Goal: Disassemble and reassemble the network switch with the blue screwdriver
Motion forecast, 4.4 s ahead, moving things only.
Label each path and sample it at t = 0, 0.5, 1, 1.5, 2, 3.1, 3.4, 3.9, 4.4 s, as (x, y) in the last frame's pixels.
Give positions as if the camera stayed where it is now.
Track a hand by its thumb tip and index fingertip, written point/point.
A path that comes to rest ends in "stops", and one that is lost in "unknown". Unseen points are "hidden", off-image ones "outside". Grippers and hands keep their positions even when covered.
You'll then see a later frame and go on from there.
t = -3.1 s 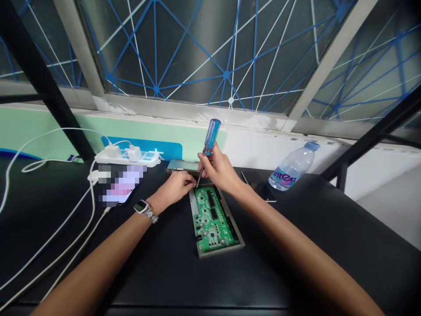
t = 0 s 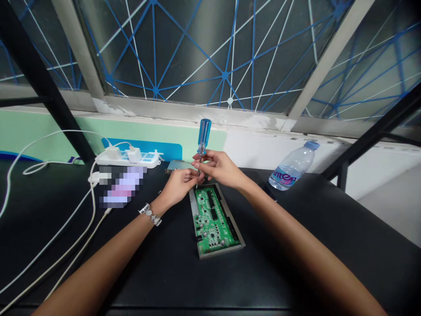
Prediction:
right hand: (195, 166)/(195, 161) (198, 166)/(199, 166) (195, 166)/(194, 164) (196, 166)/(198, 164) (195, 160)/(197, 159) (201, 155)/(205, 155) (199, 154)/(208, 156) (200, 155)/(204, 150) (201, 157)/(202, 154)

